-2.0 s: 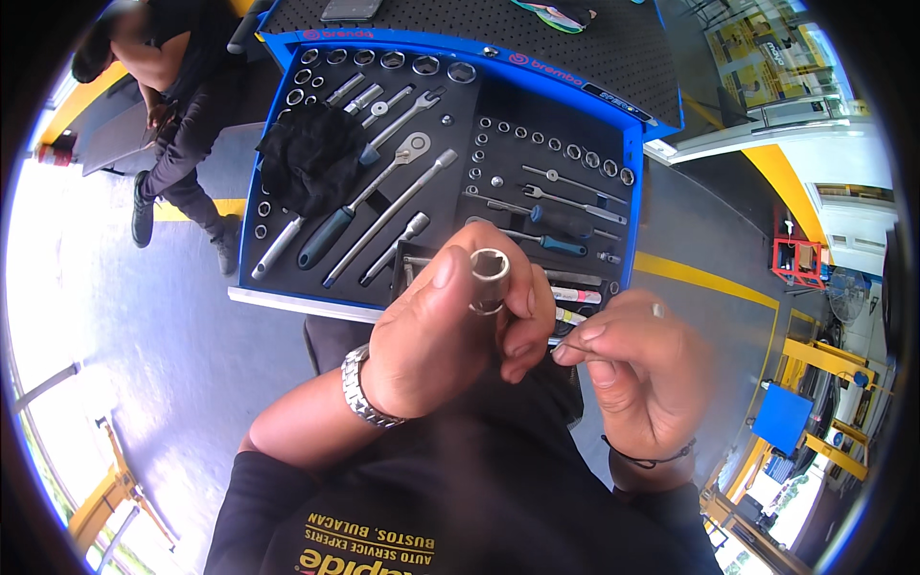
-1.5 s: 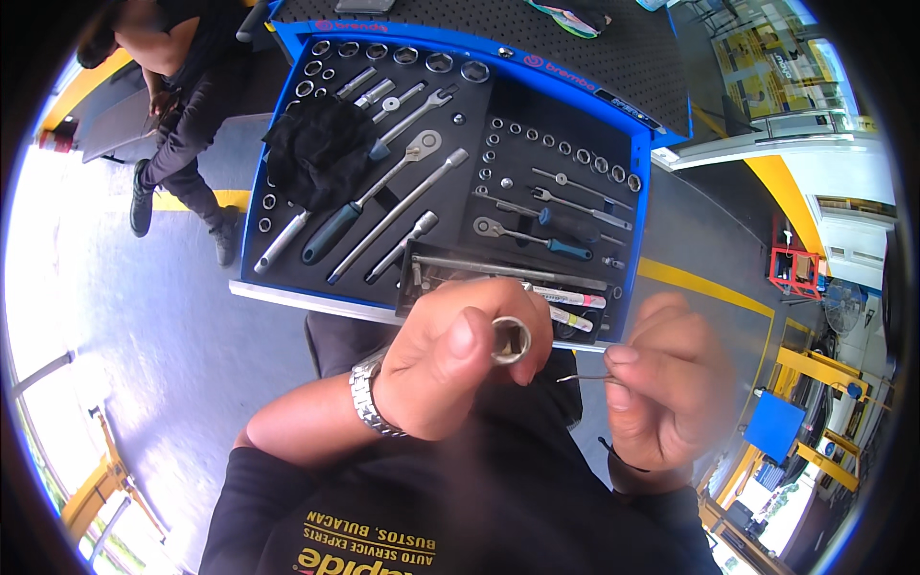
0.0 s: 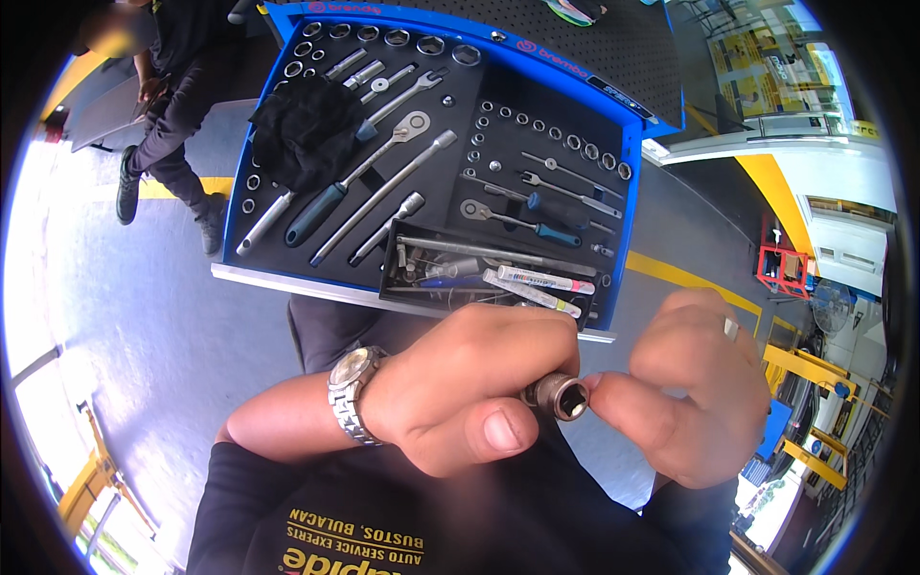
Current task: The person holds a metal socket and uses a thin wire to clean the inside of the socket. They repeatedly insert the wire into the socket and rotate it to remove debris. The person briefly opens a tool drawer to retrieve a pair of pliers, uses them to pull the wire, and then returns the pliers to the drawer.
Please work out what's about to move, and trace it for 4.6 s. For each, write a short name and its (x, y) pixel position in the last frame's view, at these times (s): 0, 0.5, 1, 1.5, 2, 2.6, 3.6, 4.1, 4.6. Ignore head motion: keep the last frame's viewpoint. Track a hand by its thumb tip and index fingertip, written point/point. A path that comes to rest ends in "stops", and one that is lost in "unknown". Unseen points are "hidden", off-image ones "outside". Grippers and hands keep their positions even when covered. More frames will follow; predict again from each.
metal swivel socket: (561, 395) (546, 371) (530, 359) (545, 350) (538, 391) (522, 408) (560, 417) (563, 409) (565, 392)
thin bent wire: hidden hidden (595, 382) (604, 373) (585, 406) (576, 444) (595, 424) (601, 428) (666, 415)
left hand: (500, 431)/(543, 390) (496, 377)/(530, 358) (464, 331)/(549, 376) (453, 323)/(597, 357) (385, 376)/(576, 391) (473, 471)/(536, 419) (410, 464)/(561, 404) (446, 450)/(558, 398) (546, 440)/(600, 387)
right hand: (586, 413)/(592, 395) (594, 392)/(576, 386) (627, 381)/(628, 371) (642, 388)/(644, 368) (614, 398)/(608, 401) (607, 433)/(611, 437) (605, 419)/(616, 424) (613, 427)/(623, 425) (691, 405)/(708, 391)

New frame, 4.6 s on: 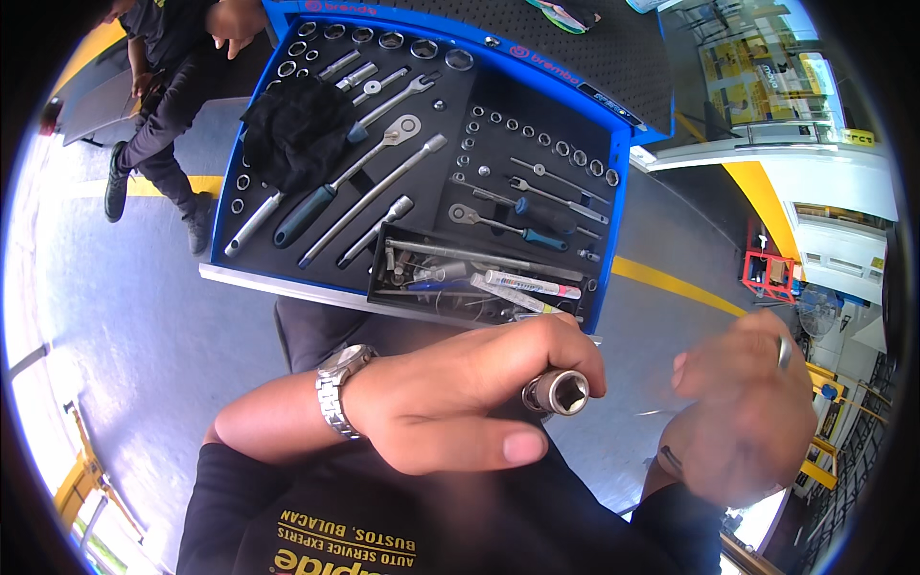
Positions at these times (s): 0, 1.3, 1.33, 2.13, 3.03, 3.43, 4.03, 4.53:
metal swivel socket: (558, 391) (539, 332) (541, 334) (534, 345) (563, 380) (569, 396) (568, 404) (575, 395)
thin bent wire: (657, 411) hidden hidden (589, 389) (595, 396) (599, 397) (598, 412) (586, 422)
left hand: (540, 438)/(591, 386) (540, 369)/(568, 323) (540, 371)/(568, 327) (520, 346)/(543, 362) (531, 365)/(546, 372) (541, 404)/(551, 383) (529, 399)/(554, 393) (535, 402)/(554, 393)
right hand: (681, 401)/(698, 387) (701, 332)/(721, 310) (686, 339)/(709, 320) (608, 383)/(618, 377) (609, 399)/(612, 397) (623, 404)/(623, 399) (611, 425)/(622, 411) (615, 432)/(609, 437)

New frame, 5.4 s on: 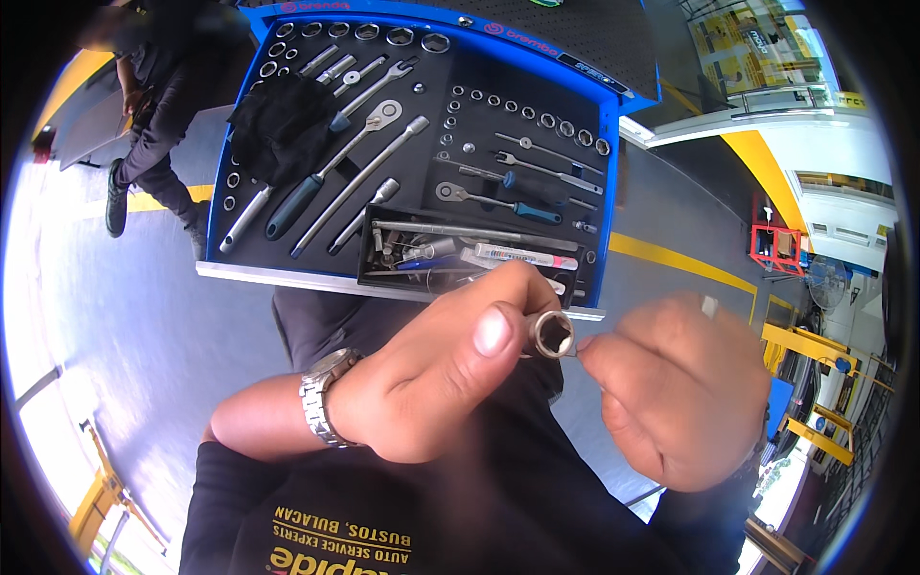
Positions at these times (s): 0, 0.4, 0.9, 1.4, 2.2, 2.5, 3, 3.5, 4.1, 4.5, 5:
metal swivel socket: (549, 333) (538, 338) (505, 304) (506, 327) (535, 319) (495, 293) (505, 317) (460, 307) (440, 269) (468, 291) (481, 270)
thin bent wire: (572, 354) (575, 349) (538, 344) (531, 362) (533, 362) (497, 347) (485, 343) (473, 340) hidden hidden hidden
left hand: (490, 317)/(537, 346) (479, 304)/(541, 338) (415, 295)/(529, 338) (454, 322)/(526, 334) (498, 320)/(528, 314) (441, 299)/(517, 298) (465, 330)/(513, 318) (432, 330)/(489, 279) (383, 275)/(469, 257) (444, 307)/(488, 276) (454, 250)/(495, 275)
right hand: (607, 375)/(591, 355) (602, 344)/(594, 329) (559, 348)/(564, 327) (562, 366)/(583, 362) (564, 367)/(562, 368) (514, 377)/(520, 370) (478, 415)/(469, 404) (491, 362)/(469, 355) (444, 328)/(454, 314) (470, 349)/(468, 338) (479, 341)/(489, 326)

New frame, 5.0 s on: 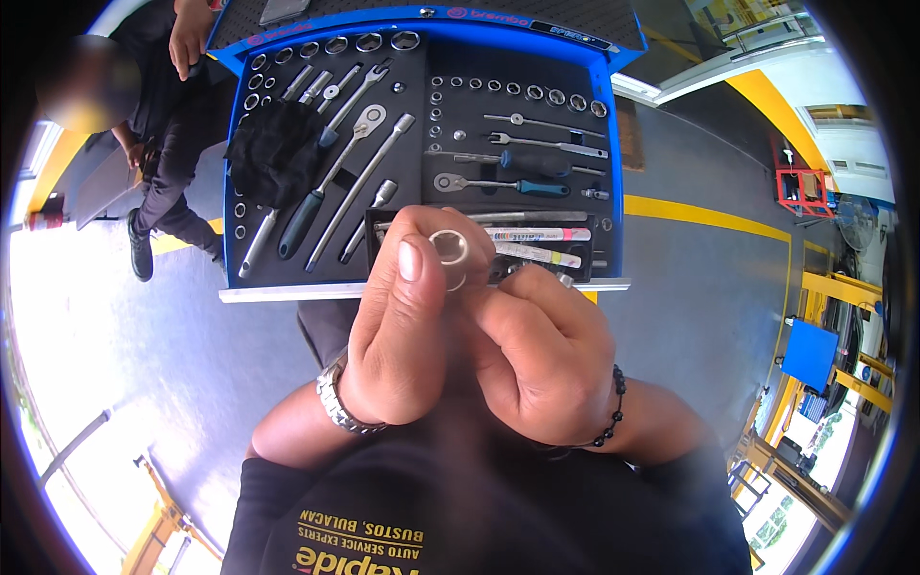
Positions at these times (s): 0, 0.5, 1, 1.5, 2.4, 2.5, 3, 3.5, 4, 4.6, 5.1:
metal swivel socket: (448, 257) (421, 264) (433, 265) (485, 316) (452, 340) (452, 333) (447, 343) (471, 348) (500, 354) (488, 339) (442, 338)
thin bent wire: hidden (458, 314) (476, 335) (570, 353) (513, 379) (512, 382) (516, 374) (529, 362) (520, 354) (514, 348) (502, 370)
left hand: (409, 242)/(471, 259) (348, 262)/(447, 264) (375, 255)/(456, 275) (505, 371)/(527, 303) (381, 339)/(469, 345) (376, 332)/(461, 345) (286, 366)/(462, 340) (377, 411)/(484, 337) (474, 359)/(482, 316) (486, 354)/(487, 284) (378, 436)/(468, 303)
right hand: (471, 328)/(473, 312) (479, 349)/(501, 351) (511, 354)/(549, 351) (597, 365)/(593, 367) (549, 395)/(569, 403) (549, 397)/(567, 404) (543, 386)/(569, 399) (542, 364)/(584, 387) (536, 359)/(581, 375) (527, 362)/(575, 369) (521, 396)/(561, 385)

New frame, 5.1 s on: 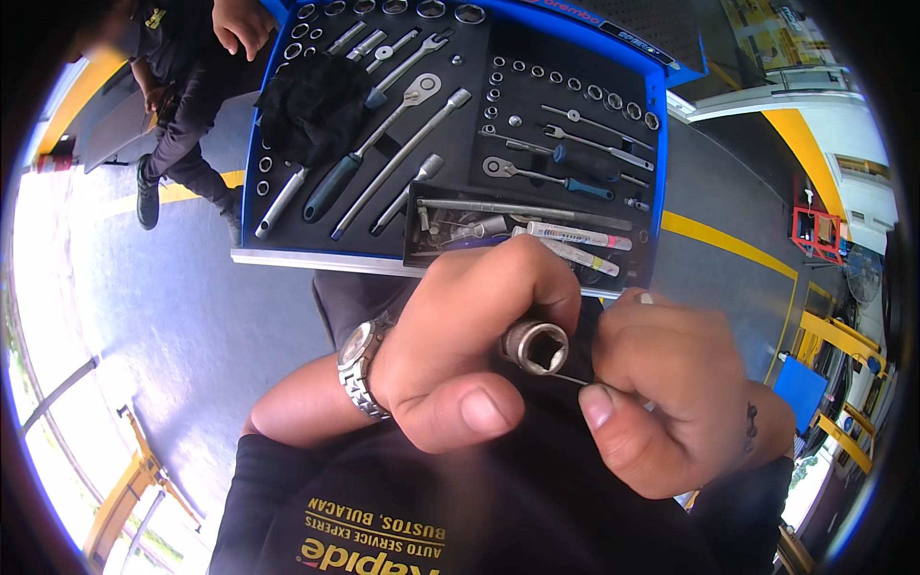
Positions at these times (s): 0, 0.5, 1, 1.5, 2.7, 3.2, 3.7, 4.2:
metal swivel socket: (536, 346) (452, 338) (497, 397) (514, 424) (536, 443) (541, 437) (537, 418) (588, 308)
thin bent wire: (571, 379) (577, 384) (570, 380) (565, 410) (578, 411) (581, 424) (590, 391) (645, 420)
left hand: (484, 460)/(545, 306) (486, 393)/(493, 313) (515, 502)/(552, 328) (548, 507)/(577, 358) (561, 484)/(580, 376) (569, 489)/(599, 361) (583, 468)/(568, 284) (573, 356)/(583, 297)
right hand: (590, 408)/(624, 399) (619, 422)/(653, 394) (606, 405)/(617, 404) (570, 436)/(603, 435) (591, 406)/(588, 380) (598, 446)/(604, 421) (643, 428)/(626, 394) (673, 439)/(669, 401)

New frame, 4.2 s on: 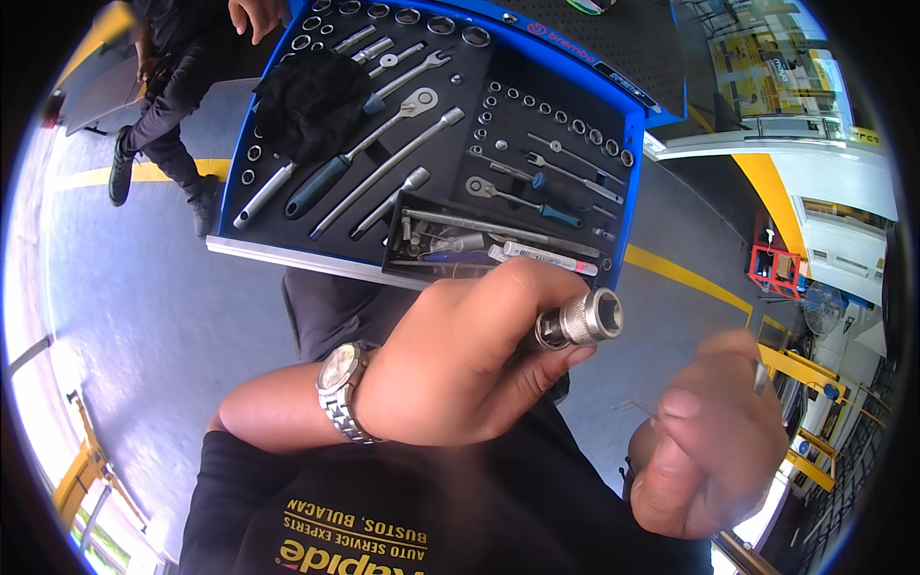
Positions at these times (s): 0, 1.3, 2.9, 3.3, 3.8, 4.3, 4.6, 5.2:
metal swivel socket: (579, 321) (578, 403) (577, 360) (582, 371) (593, 372) (594, 374) (591, 386) (592, 387)
thin bent wire: (641, 410) hidden (603, 382) (618, 375) (636, 366) (634, 370) (624, 368) (647, 367)
left hand: (560, 364)/(577, 309) (558, 445)/(616, 370) (562, 366)/(580, 358) (571, 404)/(601, 367) (590, 417)/(609, 358) (586, 402)/(596, 358) (584, 414)/(592, 368) (583, 423)/(590, 371)
right hand: (664, 426)/(663, 390) (600, 406)/(621, 406) (605, 378)/(627, 365) (611, 381)/(633, 367) (648, 374)/(657, 341) (634, 379)/(643, 350) (658, 374)/(642, 358) (669, 362)/(644, 357)

